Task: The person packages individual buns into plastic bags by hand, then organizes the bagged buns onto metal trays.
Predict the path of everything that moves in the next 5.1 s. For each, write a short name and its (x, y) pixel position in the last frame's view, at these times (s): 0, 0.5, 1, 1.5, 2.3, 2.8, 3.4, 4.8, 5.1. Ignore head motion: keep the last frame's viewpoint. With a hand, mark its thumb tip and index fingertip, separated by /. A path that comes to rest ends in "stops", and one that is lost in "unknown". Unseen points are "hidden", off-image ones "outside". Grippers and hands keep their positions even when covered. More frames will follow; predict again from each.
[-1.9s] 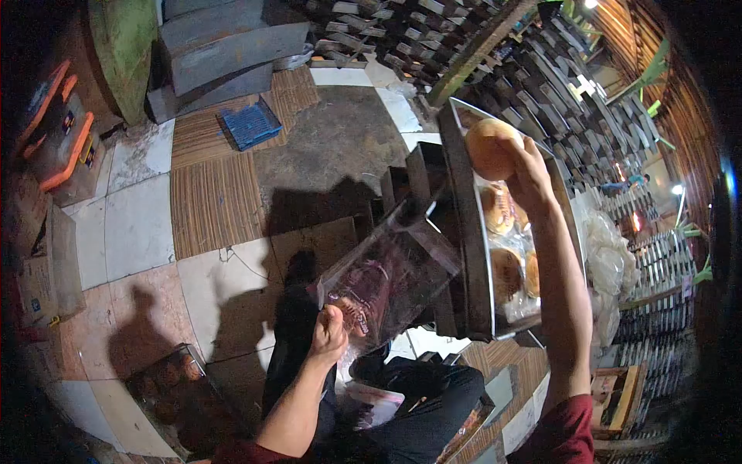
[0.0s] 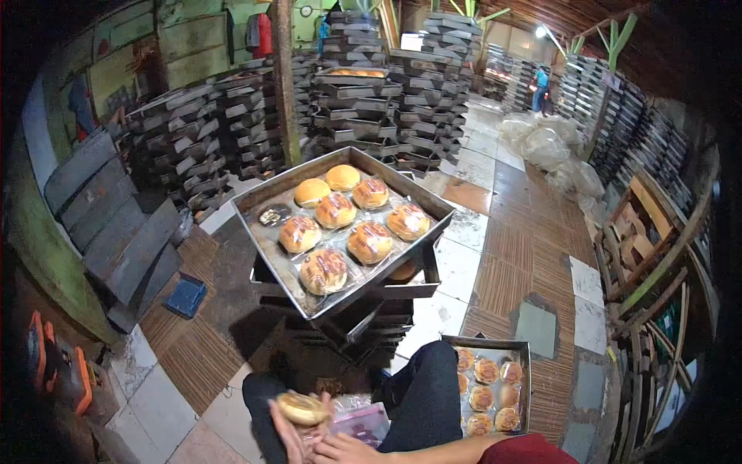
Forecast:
round bun: (301, 408) (277, 403) (334, 387) (311, 453) (339, 455) (427, 280) (263, 244) stops
clear printed plastic bag: (304, 414) (284, 409) (332, 382) (307, 446) (339, 455) (428, 274) (263, 244) stops
clear printed plastic bag: hidden hidden hidden hidden hidden hidden hidden (312, 411) (243, 384)
left hand: (272, 410)/(287, 393) (245, 401)/(260, 382) (305, 420)/(347, 415) (288, 433)/(289, 435) outside (292, 453)/(293, 447) (302, 435)/(304, 431) (273, 424)/(277, 421) (261, 405)/(269, 405)
right hand: outside/(317, 455) (340, 442)/(344, 435) (353, 414)/(353, 377) (314, 437)/(311, 431) (343, 455)/(344, 442) (396, 281)/(367, 274) (360, 440)/(344, 430) (351, 361)/(348, 348) (341, 341)/(347, 320)

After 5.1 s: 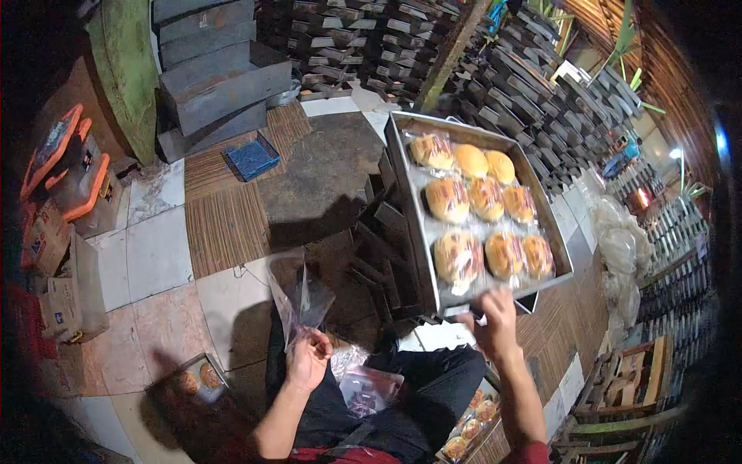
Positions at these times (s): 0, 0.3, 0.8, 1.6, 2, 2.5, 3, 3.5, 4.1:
round bun: (470, 160) (470, 160) (463, 176) (401, 418) (344, 389) (327, 355) (334, 362) (293, 347) (302, 343)
clear printed plastic bag: (299, 297) (320, 298) (321, 305) (386, 412) (347, 391) (326, 364) (331, 362) (301, 360) (307, 362)
metal baking tray: (481, 212) (466, 240) stops
left hand: (306, 330)/(315, 334) (318, 328)/(325, 332) (321, 335)/(329, 332) (365, 411)/(367, 397) (319, 368)/(346, 370) (289, 358)/(332, 336) (291, 370)/(314, 324) (254, 355)/(290, 322) (261, 337)/(287, 321)
right hand: (455, 319)/(473, 304) (493, 205)/(496, 206) (463, 176)/(468, 171) (413, 423)/(417, 405) (336, 433)/(341, 405) (355, 430)/(358, 417) (350, 407)/(357, 397) (350, 419)/(355, 410) outside

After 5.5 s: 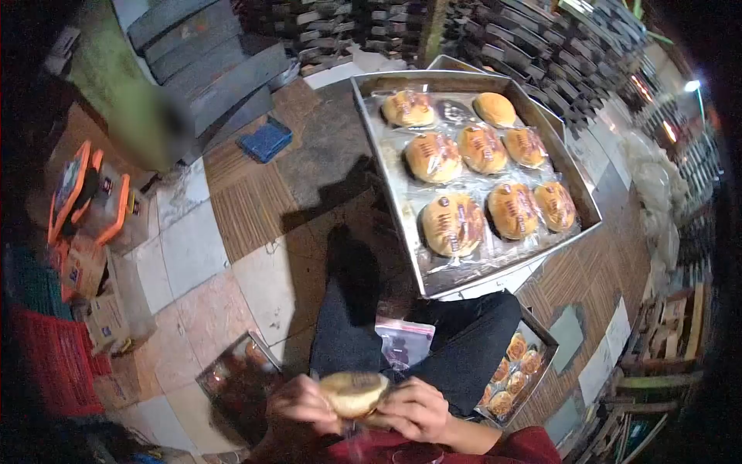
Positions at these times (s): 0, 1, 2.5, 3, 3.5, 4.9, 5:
round bun: (352, 393) (359, 374) (370, 381) (364, 360) (357, 350) (455, 93) (455, 93)
clear printed plastic bag: (352, 396) (357, 361) (368, 366) (364, 360) (357, 350) (455, 93) (455, 93)
left hand: (340, 407)/(327, 409) (320, 352)/(323, 346) (330, 354)/(335, 353) (329, 368)/(324, 367) (319, 362)/(325, 371) (378, 338)/(385, 338) (371, 342)/(381, 345)
right hand: (379, 404)/(381, 394) (379, 330)/(370, 345) (394, 340)/(391, 354) (380, 357)/(384, 360) (386, 356)/(390, 370) (400, 364)/(400, 358) (404, 363)/(405, 356)

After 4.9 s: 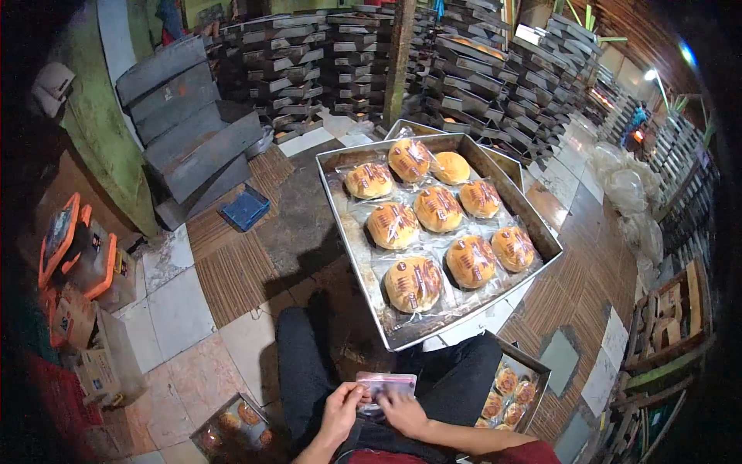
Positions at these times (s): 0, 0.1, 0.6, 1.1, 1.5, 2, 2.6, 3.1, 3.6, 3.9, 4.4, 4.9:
round bun: (451, 167) (451, 167) (451, 167) (453, 167) (454, 167) (462, 145) (430, 395) (404, 384) (372, 396) (381, 384) (344, 363) (333, 363)
clear printed plastic bag: hidden hidden (349, 414) (280, 325) (303, 328) (359, 345) (365, 423) (373, 378) (373, 399) (380, 388) (355, 372) (349, 372)
left hand: (359, 389)/(366, 389) (354, 393)/(363, 396) (321, 412)/(336, 407) (267, 338)/(291, 354) (285, 336)/(309, 350) (313, 350)/(329, 357) (332, 398)/(339, 406) (328, 386)/(310, 371) (340, 375)/(367, 372) (336, 365)/(376, 367) (296, 351)/(317, 340) (284, 365)/(324, 355)
right hand: (386, 412)/(386, 407) (389, 410)/(390, 404) (407, 427)/(378, 418) (392, 156)/(394, 118) (433, 141)/(449, 141) (461, 143)/(472, 139) (446, 388)/(438, 372) (394, 405)/(425, 370) (365, 443)/(387, 389) (378, 417)/(374, 404) (370, 422)/(374, 414) (376, 440)/(386, 401)

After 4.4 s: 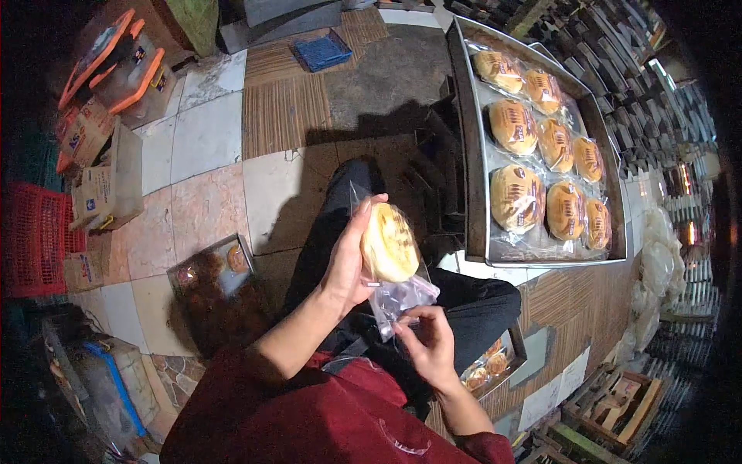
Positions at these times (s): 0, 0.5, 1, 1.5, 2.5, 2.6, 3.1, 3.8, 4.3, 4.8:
round bun: (390, 242) (373, 237) (345, 306) (352, 367) (589, 136) (600, 111) (600, 111) (538, 166) (546, 378) (546, 378)
clear printed plastic bag: (391, 258) (383, 255) (348, 290) (357, 360) (591, 131) (600, 111) (600, 111) (538, 166) (546, 378) (546, 378)
metal baking tray: (543, 153) (543, 153) (543, 153) (543, 153) (543, 153) (543, 153) (547, 166) (490, 227) (500, 229) (542, 374)
left hand: (359, 204)/(388, 201) (331, 217)/(382, 223) (311, 264)/(311, 269) (356, 334)/(355, 327) (334, 293)/(342, 285) (335, 282)/(342, 271) (498, 200)/(494, 165) (337, 323)/(338, 260) (329, 319)/(341, 249) (489, 359)/(520, 318)
right hand: (395, 328)/(405, 320) (392, 353)/(427, 310) (370, 284)/(373, 277) (383, 322)/(384, 322) (667, 153)/(664, 131) (681, 166)/(680, 163) (545, 286)/(549, 281) (562, 189)/(579, 158) (606, 271)/(629, 258) (482, 439)/(480, 427)

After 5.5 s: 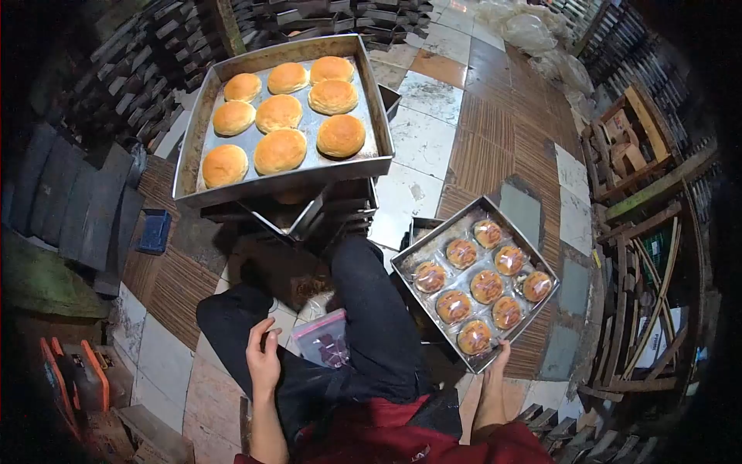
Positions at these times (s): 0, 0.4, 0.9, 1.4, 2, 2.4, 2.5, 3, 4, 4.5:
metal baking tray: (478, 285) (466, 288) (419, 305) stops
round bun: (341, 136) (341, 136) (341, 136) (341, 136) (341, 136) (341, 136) (341, 136) (341, 136) (302, 317) (231, 346)
clear printed plastic bag: hidden hidden hidden hidden (300, 344) (269, 347) (266, 345) (249, 315) (283, 337) (216, 347)
stack of plastic bags: (323, 340) (323, 340) (324, 339) (313, 336) (300, 349) (297, 344) (297, 344) (297, 344) hidden hidden
left hand: (272, 332)/(272, 320) (285, 327)/(281, 315) (306, 332)/(301, 322) (288, 324)/(283, 315) (275, 312)/(283, 310) (219, 329)/(252, 313) (232, 348)/(245, 320) (238, 329)/(248, 340) (276, 349)/(266, 328) (193, 340)/(211, 310)
right hand: (503, 339)/(498, 336) (486, 341)/(486, 345) (363, 332)/(359, 321) (326, 359)/(321, 350) (321, 325)/(315, 323) (303, 346)/(298, 346) (301, 331)/(296, 330) (265, 272)/(251, 267) (303, 323)/(297, 289) (262, 407)/(222, 361)

